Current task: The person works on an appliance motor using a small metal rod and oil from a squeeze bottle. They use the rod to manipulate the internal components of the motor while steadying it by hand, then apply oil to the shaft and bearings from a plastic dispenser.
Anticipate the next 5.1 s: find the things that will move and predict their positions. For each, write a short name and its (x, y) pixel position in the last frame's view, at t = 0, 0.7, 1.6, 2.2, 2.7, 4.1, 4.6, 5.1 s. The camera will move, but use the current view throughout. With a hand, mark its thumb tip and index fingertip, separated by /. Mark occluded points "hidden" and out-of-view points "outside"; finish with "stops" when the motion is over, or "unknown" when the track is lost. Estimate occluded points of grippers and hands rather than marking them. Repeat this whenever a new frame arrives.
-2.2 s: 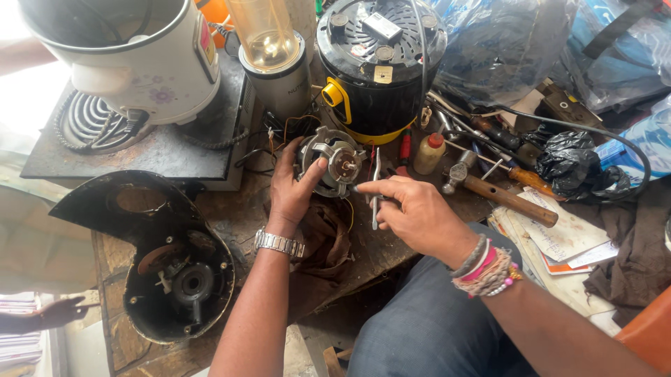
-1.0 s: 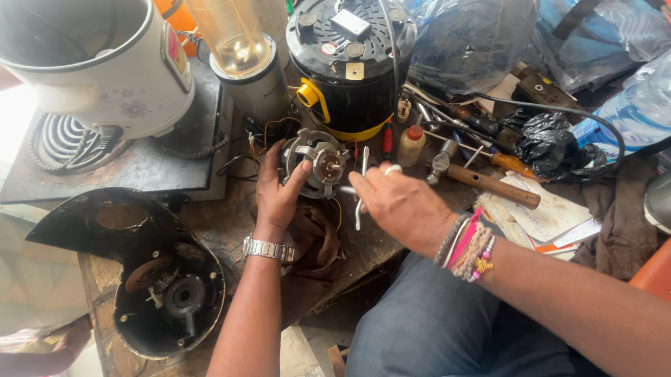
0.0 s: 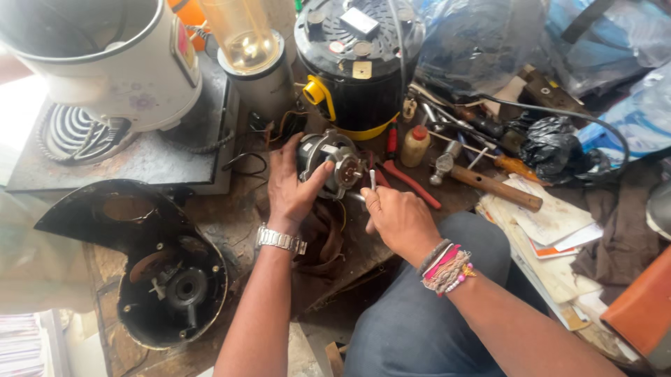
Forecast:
metal electric motor: (330, 165) (335, 179) (333, 178) (334, 176) (335, 177) (335, 172) stops
metal T-handle socket wrench: (368, 194) (389, 177) (372, 178) (370, 178) (377, 186) (459, 149) stops
left hand: (331, 166)/(299, 131) (343, 199)/(301, 151) (344, 196)/(303, 150) (338, 185)/(302, 150) stops
right hand: (365, 189)/(373, 211) (392, 184)/(393, 169) (384, 189)/(380, 170) (377, 187)/(387, 182) (399, 167)/(373, 192) (343, 195)/(371, 168) (342, 194)/(366, 166) (342, 202)/(363, 165)

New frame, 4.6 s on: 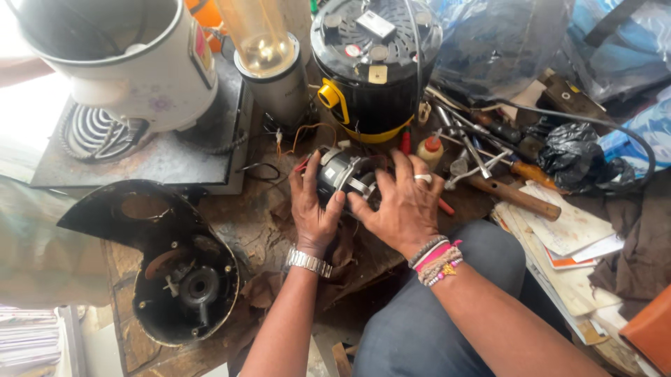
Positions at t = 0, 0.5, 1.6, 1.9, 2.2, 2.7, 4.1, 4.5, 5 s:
metal T-handle socket wrench: (476, 156) (476, 156) (476, 156) (476, 156) (476, 156) (476, 156) (415, 184) (412, 185) (397, 187)
left hand: (347, 193)/(316, 152) (346, 191)/(315, 152) (347, 193)/(318, 153) (348, 193)/(319, 154) (347, 194)/(318, 155) (347, 193)/(317, 153) (357, 200)/(317, 154) (361, 202)/(320, 153) (358, 198)/(316, 157)
right hand: (354, 200)/(379, 172) (354, 208)/(377, 170) (354, 215)/(377, 172) (355, 214)/(378, 174) (355, 215)/(377, 170) (353, 213)/(371, 166) (428, 199)/(426, 183) (424, 200)/(421, 182) (406, 200)/(402, 184)

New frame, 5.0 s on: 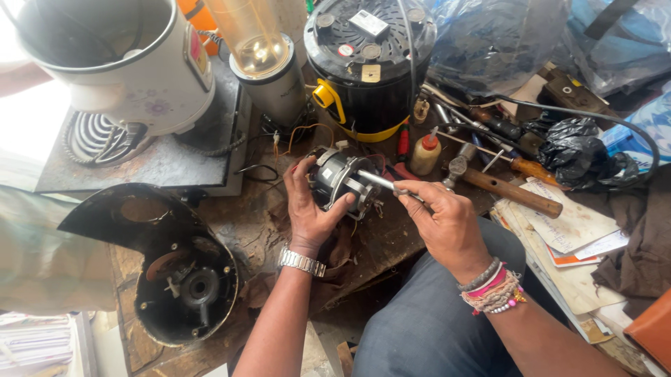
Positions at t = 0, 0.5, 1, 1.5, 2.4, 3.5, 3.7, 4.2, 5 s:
metal electric motor: (344, 182) (343, 180) (348, 182) (350, 182) (334, 169) (331, 167) (335, 171) (342, 177) (344, 182)
metal T-handle socket wrench: (390, 185) (383, 185) (388, 182) (385, 187) (370, 200) (359, 200) (357, 212) (503, 128) (508, 137)
left hand: (354, 197)/(312, 158) (355, 195)/(313, 158) (354, 191)/(320, 150) (352, 188)/(322, 151) (315, 155)/(307, 138) (309, 156)/(301, 139) (315, 157)/(306, 138) (343, 184)/(312, 150) (333, 189)/(315, 157)
right hand: (401, 198)/(396, 182) (404, 195)/(385, 179) (401, 195)/(394, 165) (389, 195)/(395, 182) (386, 208)/(377, 192) (367, 198)/(360, 182) (375, 207)/(360, 197) (499, 162)/(499, 138) (353, 213)/(371, 168)

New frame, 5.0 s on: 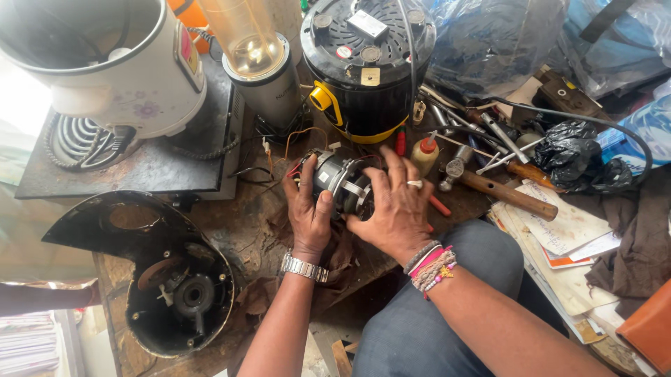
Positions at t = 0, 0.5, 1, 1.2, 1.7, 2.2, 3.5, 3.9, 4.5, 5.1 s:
metal electric motor: (342, 184) (343, 183) (355, 184) (353, 183) (351, 180) (370, 177) (377, 175) (377, 175) (373, 176) (362, 176)
oil squeeze bottle with red cap: (424, 156) (424, 156) (424, 153) (435, 149) (457, 160) (453, 175) (443, 168) (443, 169) (464, 159) (458, 180)
left hand: (331, 192)/(312, 158) (341, 198)/(314, 155) (360, 212)/(311, 167) (365, 212)/(311, 167) (370, 199)/(296, 160) (393, 201)/(323, 156) (399, 200)/(326, 151) (396, 200)/(326, 150) (394, 202)/(322, 150) (377, 203)/(307, 153)
right hand: (351, 216)/(370, 169) (355, 222)/(381, 164) (413, 168)/(433, 141) (421, 162)/(443, 141) (448, 175)/(472, 148) (443, 192)/(465, 149) (433, 188)/(443, 142) (432, 188)/(442, 144) (453, 178)/(478, 133) (444, 192)/(475, 156)

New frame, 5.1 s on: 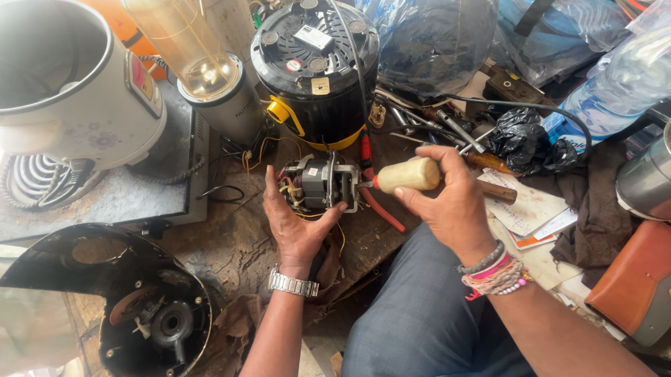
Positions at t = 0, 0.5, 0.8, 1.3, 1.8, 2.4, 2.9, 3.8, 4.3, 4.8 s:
metal electric motor: (323, 184) (322, 185) (316, 186) (309, 176) (304, 172) (303, 174) (304, 171) (305, 173) stops
oil squeeze bottle with red cap: (408, 176) (403, 181) (398, 179) (401, 174) (385, 161) (381, 162) (386, 171) (388, 173) (383, 169) (384, 167)
left hand: (342, 208)/(265, 168) (339, 207)/(263, 169) (333, 206)/(257, 169) (294, 180)/(255, 158) stops
right hand: (398, 189)/(420, 152) (391, 195)/(411, 159) (388, 191)/(409, 157) (396, 186)/(417, 156) (377, 176)/(399, 143) (372, 174)/(393, 140) (379, 187)/(398, 153) (383, 186)/(402, 153) (376, 178)/(396, 146) (376, 178)/(396, 145)

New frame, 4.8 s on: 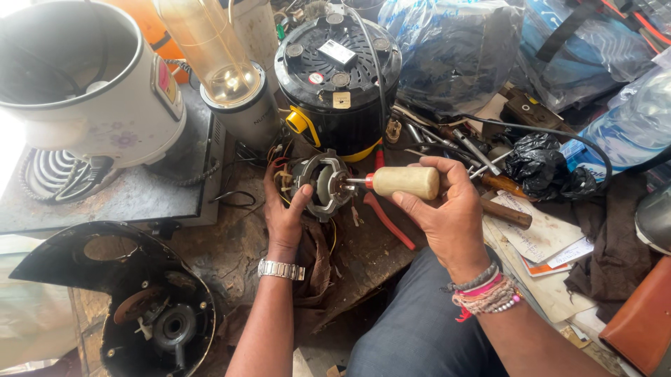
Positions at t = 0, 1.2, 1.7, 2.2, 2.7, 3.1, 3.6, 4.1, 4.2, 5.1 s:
oil squeeze bottle with red cap: (405, 182) (403, 199) (409, 191) (394, 186) (401, 180) (442, 171) (468, 156) (414, 162) (412, 165) (408, 164)
right hand: (395, 193)/(418, 161) (400, 209)/(421, 179) (403, 200)/(427, 170) (383, 199)/(407, 165) (388, 192)/(412, 158) (460, 176)/(455, 161) (464, 168)/(502, 133) (405, 173)/(423, 148) (403, 177)/(420, 154) (320, 204)/(344, 161)

